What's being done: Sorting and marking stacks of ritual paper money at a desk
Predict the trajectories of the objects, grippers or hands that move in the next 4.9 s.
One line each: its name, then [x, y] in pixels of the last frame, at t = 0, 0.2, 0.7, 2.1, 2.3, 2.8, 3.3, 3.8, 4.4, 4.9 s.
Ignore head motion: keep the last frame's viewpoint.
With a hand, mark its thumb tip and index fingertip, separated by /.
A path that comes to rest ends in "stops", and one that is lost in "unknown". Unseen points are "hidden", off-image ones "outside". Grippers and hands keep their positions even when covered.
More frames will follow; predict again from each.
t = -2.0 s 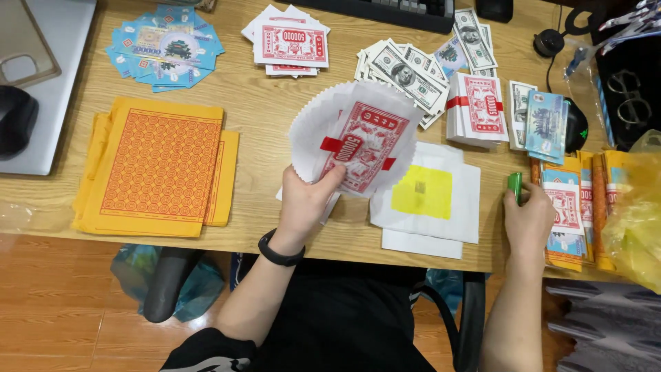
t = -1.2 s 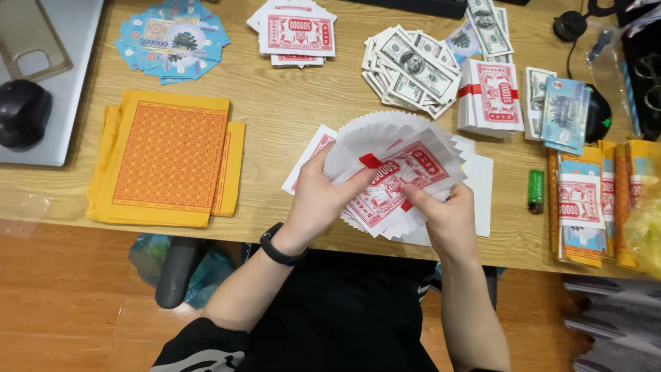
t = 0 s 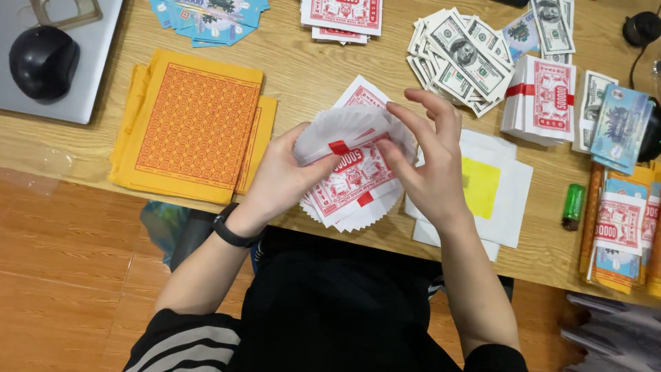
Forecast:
fanned stack of red and white ritual notes: [353, 173] [354, 175] [331, 210] [330, 200] stops
red ritual note bunch with red band: hidden hidden hidden [378, 85] [406, 99] [364, 115] [354, 113] [374, 92] [370, 92] [358, 71]
left hand: [343, 161]/[337, 141] [345, 163]/[338, 142] [324, 194]/[318, 159] [353, 78]/[336, 23] [398, 105]/[404, 75] [349, 103]/[337, 62] [352, 112]/[337, 60] [361, 87]/[363, 61] [345, 85]/[357, 75] [337, 71]/[344, 59]
right hand: [381, 140]/[390, 105] [379, 140]/[386, 116] [365, 194]/[360, 185] [405, 115]/[405, 110] [408, 100]/[406, 94] [409, 116]/[415, 106] [363, 106]/[369, 101] [398, 94]/[399, 76] [396, 94]/[396, 82] [379, 95]/[381, 76]

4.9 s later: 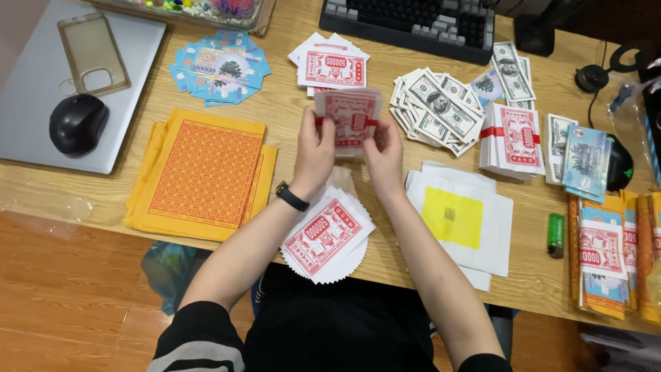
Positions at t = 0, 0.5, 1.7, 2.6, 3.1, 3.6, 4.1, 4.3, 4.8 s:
fanned stack of red and white ritual notes: [325, 236] [325, 236] [325, 236] [338, 210] stops
red ritual note bunch with red band: [348, 120] [344, 111] [330, 67] stops
left hand: [328, 121]/[334, 111] [335, 118]/[330, 103] [308, 62]/[295, 50] [345, 223]/[353, 221] [345, 221]/[353, 219] [344, 221]/[359, 204] stops
right hand: [366, 139]/[367, 123] [365, 137]/[368, 128] [442, 160]/[438, 149] [381, 199]/[377, 172] [376, 205]/[372, 185] [370, 184]/[366, 172] [366, 182]/[363, 167] [367, 180]/[363, 171] [366, 184]/[364, 179]

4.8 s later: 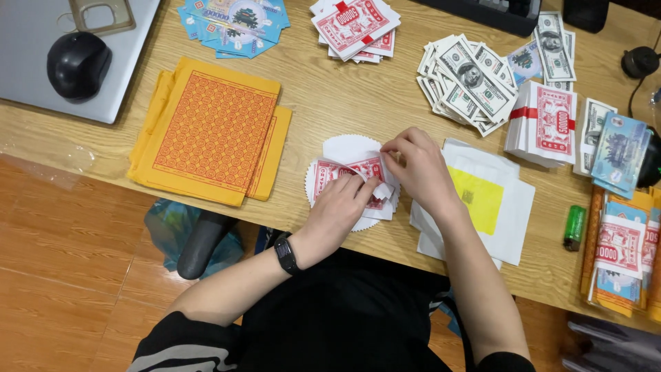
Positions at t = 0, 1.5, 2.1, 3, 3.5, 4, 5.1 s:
small bunch of red ritual notes: hidden [430, 101] [426, 105] [366, 10] [359, 24] stops
left hand: [360, 194]/[375, 180] [406, 104]/[414, 84] [408, 102]/[414, 96] [351, 6]/outside [352, 16]/[343, 6] [359, 190]/[361, 190] [357, 183]/[366, 166]
right hand: [386, 158]/[384, 152] [449, 118]/[459, 96] [440, 116]/[443, 99] [415, 120]/[416, 107] [412, 122]/[412, 109] [401, 142]/[384, 131] [390, 158]/[373, 158]

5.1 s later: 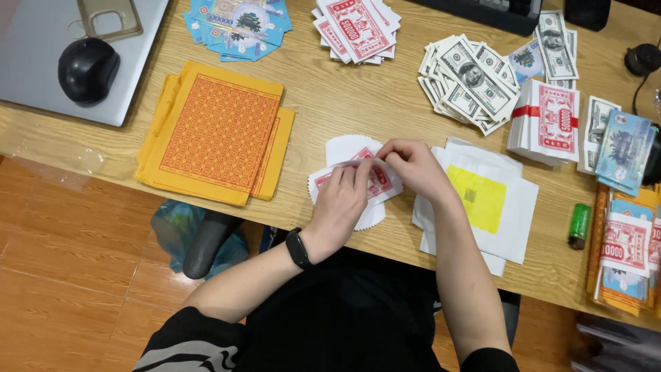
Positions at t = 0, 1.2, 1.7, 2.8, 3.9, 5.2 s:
small bunch of red ritual notes: hidden hidden [402, 124] outside [358, 27] [358, 27]
left hand: [358, 182]/[367, 165] [350, 179]/[366, 144] [381, 126]/[380, 115] outside [361, 195]/[369, 186] [352, 189]/[367, 157]
right hand: [390, 157]/[373, 156] [375, 153]/[371, 132] [400, 125]/[418, 83] [409, 98]/[424, 77] [391, 145]/[384, 133] [387, 159]/[376, 163]

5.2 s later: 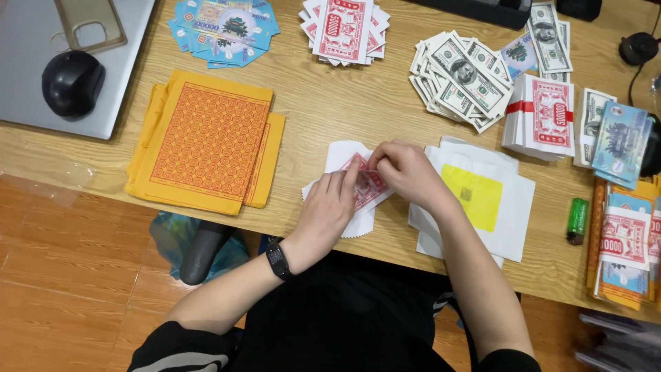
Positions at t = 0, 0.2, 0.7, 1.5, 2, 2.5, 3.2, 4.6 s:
small bunch of red ritual notes: hidden hidden hidden [372, 126] [386, 85] [375, 43] [345, 27] [345, 27]
left hand: [344, 192]/[358, 160] [347, 197]/[360, 173] [348, 195]/[360, 173] [350, 121]/[358, 109] [360, 91]/[365, 80] [352, 18]/[355, 23] [316, 2]/[303, 4] [356, 205]/[362, 196]
right hand: [379, 161]/[368, 165] [378, 154]/[362, 152] [369, 152]/[357, 143] [392, 116]/[419, 72] [389, 112]/[396, 85] [401, 108]/[412, 87] [394, 118]/[397, 97] [382, 153]/[362, 148]

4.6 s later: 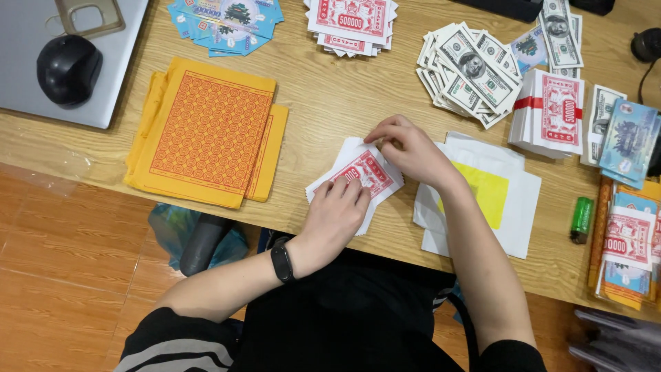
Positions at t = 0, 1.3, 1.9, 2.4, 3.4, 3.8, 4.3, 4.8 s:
fanned stack of red and white ritual notes: [356, 183] [353, 185] [360, 194] [354, 190] [354, 190] [354, 190] [363, 187] [349, 212]
small bunch of red ritual notes: hidden hidden hidden [397, 85] [360, 7] [358, 11] [353, 24] [353, 24]
left hand: [359, 199]/[365, 191] [363, 193]/[369, 171] [372, 175]/[352, 130] [377, 86]/[380, 72] outside outside/[320, 1] [366, 217]/[364, 207] [356, 243]/[358, 240]
right hand: [387, 147]/[366, 141] [363, 153]/[353, 142] [372, 159]/[361, 117] [404, 98]/[410, 72] [380, 106]/[380, 88] [380, 108]/[379, 88] [384, 125]/[384, 109] [395, 200]/[390, 221]

